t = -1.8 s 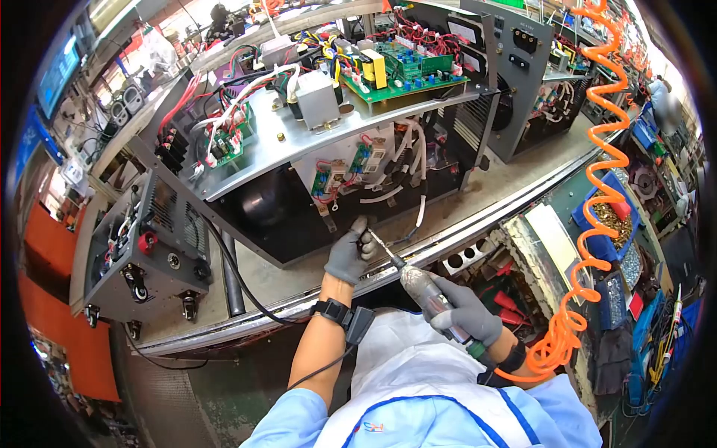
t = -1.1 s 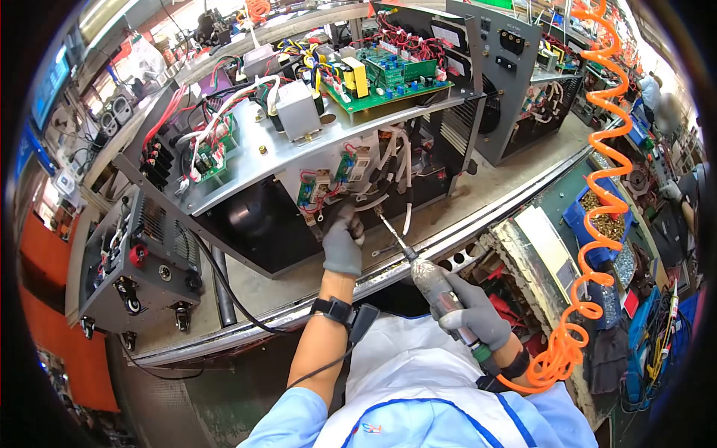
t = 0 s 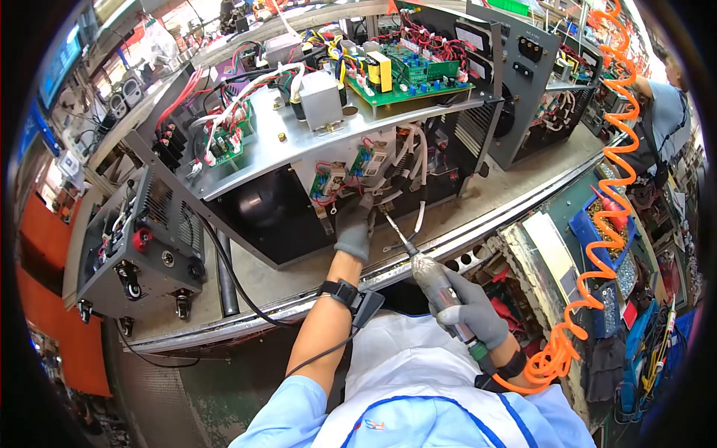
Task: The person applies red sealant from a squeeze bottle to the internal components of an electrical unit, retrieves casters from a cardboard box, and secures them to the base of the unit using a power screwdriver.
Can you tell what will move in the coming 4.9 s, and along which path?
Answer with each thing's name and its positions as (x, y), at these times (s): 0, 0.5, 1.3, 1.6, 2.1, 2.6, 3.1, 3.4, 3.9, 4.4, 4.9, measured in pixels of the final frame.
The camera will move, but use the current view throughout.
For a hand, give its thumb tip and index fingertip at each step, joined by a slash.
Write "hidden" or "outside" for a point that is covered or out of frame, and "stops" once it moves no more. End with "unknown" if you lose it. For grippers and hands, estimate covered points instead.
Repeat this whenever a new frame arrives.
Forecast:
pneumatic screwdriver: (441, 293) (437, 294) (422, 274) (420, 275) (422, 278) (424, 276) (422, 273) (418, 271) (419, 265) (414, 253) (414, 254)
left hand: (370, 193)/(373, 198) (370, 194)/(373, 196) (373, 251)/(376, 251) (394, 246)/(400, 245) (377, 195)/(380, 196) (375, 199)/(375, 197) (377, 200)/(376, 196) (374, 204)/(378, 205) (401, 196)/(399, 197) (398, 190)/(395, 195) (391, 178)/(396, 176)
right hand: (445, 320)/(434, 270) (438, 315)/(428, 270) (418, 300)/(420, 252) (417, 303)/(416, 251) (416, 305)/(421, 249) (431, 290)/(412, 262) (431, 282)/(410, 257) (421, 280)/(405, 252) (417, 285)/(413, 244) (406, 284)/(422, 221) (401, 279)/(418, 223)

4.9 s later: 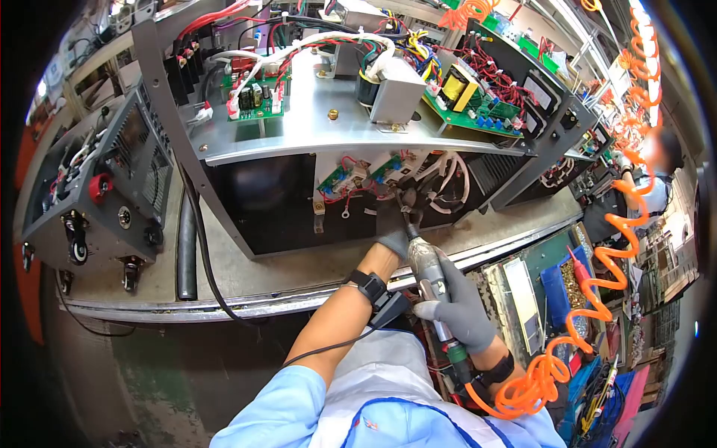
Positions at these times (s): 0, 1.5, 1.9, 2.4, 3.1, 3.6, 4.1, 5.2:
pneumatic screwdriver: (431, 283) (440, 339) (440, 339) (430, 336) (449, 331) (444, 325) (438, 325) (439, 320)
left hand: (406, 193)/(410, 192) (361, 220)/(370, 230) (369, 222)/(374, 238) (344, 216)/(362, 223) (382, 212)/(384, 211) (382, 214)/(386, 213) (417, 227)/(411, 231) (404, 203)/(402, 197)
right hand: (420, 309)/(434, 251) (449, 368)/(432, 309) (450, 370)/(429, 313) (432, 362)/(428, 303) (454, 358)/(442, 305) (449, 346)/(430, 300) (436, 354)/(437, 297) (437, 352)/(438, 287)

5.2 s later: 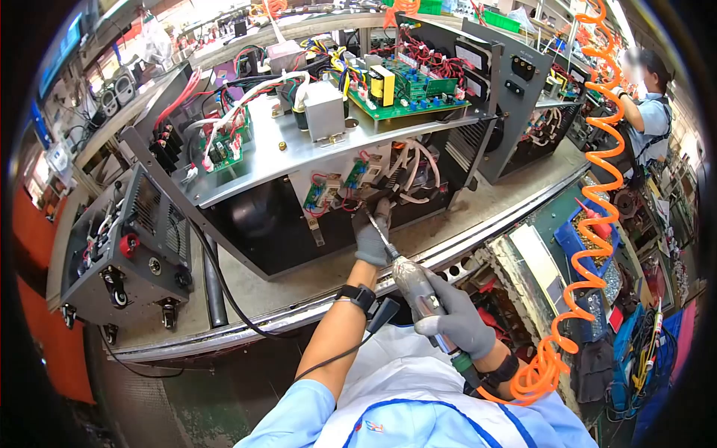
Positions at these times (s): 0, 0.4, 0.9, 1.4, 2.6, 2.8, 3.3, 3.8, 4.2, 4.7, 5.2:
pneumatic screwdriver: (421, 298) (423, 295) (434, 287) (427, 257) (427, 257) (417, 262) (436, 245) (439, 248) (478, 302) (596, 345) (601, 357)
left hand: (384, 200)/(382, 195) (391, 199)/(385, 194) (412, 192)/(415, 201) (398, 181)/(397, 184) (400, 180)/(398, 189) (400, 179)/(399, 193) (400, 178)/(402, 187) (393, 211)/(393, 207) (405, 293)/(412, 288) (554, 239)/(554, 252) (557, 256)/(560, 260)
right hand: (420, 328)/(419, 268) (419, 327)/(421, 269) (428, 316)/(436, 259) (422, 286)/(428, 228) (424, 280)/(422, 234) (413, 285)/(417, 238) (439, 261)/(422, 228) (441, 266)/(423, 223) (485, 321)/(465, 282) (587, 362)/(598, 336) (598, 347)/(614, 333)

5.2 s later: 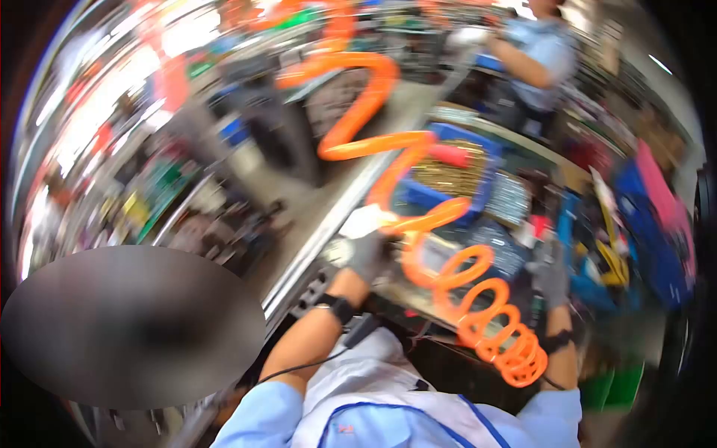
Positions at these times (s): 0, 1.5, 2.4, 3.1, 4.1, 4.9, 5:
large open electrical unit: (168, 230) (165, 263) (164, 267) (161, 268) stops
left hand: (388, 228)/(397, 227) (54, 306)/(54, 302) (52, 310)/(52, 303) (53, 309)/(57, 310) stops
right hand: (529, 273)/(544, 246) (203, 228)/(206, 219) (205, 235)/(211, 230) (204, 262)/(203, 257) (203, 237)/(209, 223) (206, 239)/(216, 243) (206, 241)/(216, 245)

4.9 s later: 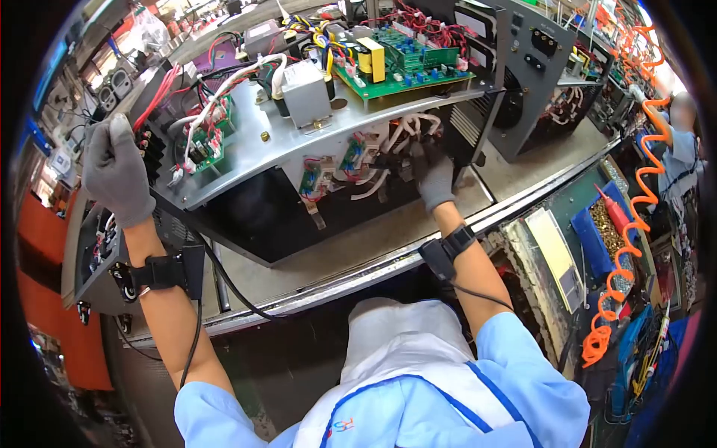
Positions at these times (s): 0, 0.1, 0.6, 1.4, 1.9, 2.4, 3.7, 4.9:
large open electrical unit: (314, 134) (313, 132) (310, 132) (315, 144) (311, 135) (311, 110) (305, 107) (315, 111)
left hand: (118, 115)/(120, 120) (118, 116)/(120, 122) (116, 116)/(121, 119) (101, 135)/(113, 126) (116, 138)/(114, 146) (126, 43)/(127, 48) (118, 51)/(126, 64) (160, 26)/(166, 36)
right hand: (415, 144)/(417, 155) (421, 148)/(421, 158) (369, 179)/(365, 182) (490, 107)/(498, 83) (494, 124)/(506, 95) (502, 68)/(501, 32) (467, 91)/(475, 78) (402, 164)/(395, 162)

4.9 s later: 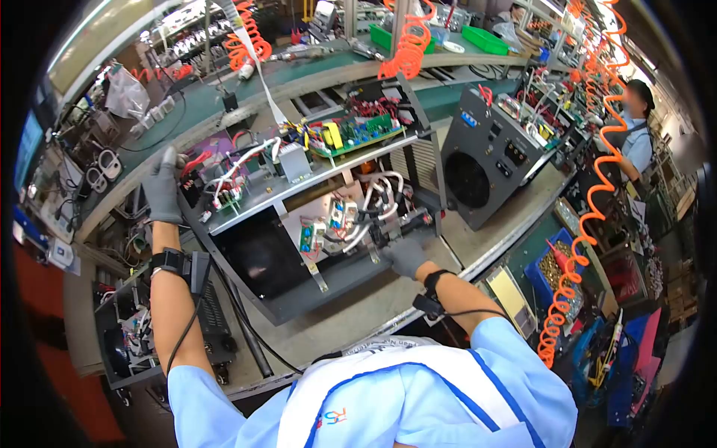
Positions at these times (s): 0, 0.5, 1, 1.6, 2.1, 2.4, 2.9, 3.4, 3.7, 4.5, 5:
large open electrical unit: (314, 202) (325, 243) (333, 255) (333, 253) (327, 242) (359, 237) (359, 237) hidden hidden hidden hidden
left hand: (170, 147)/(178, 156) (188, 159)/(191, 166) (215, 175)/(216, 179) (264, 342)/(265, 345) (160, 324)/(175, 307) (228, 127)/(248, 121) (475, 150)/(487, 140) (565, 384)/(574, 376) outside outside outside/(476, 446)
right hand: (394, 259)/(388, 256) (414, 291)/(412, 287) (406, 272)/(404, 267) (400, 268)/(397, 260) (397, 271)/(393, 258) (457, 303)/(465, 284) outside outside outside outside outside

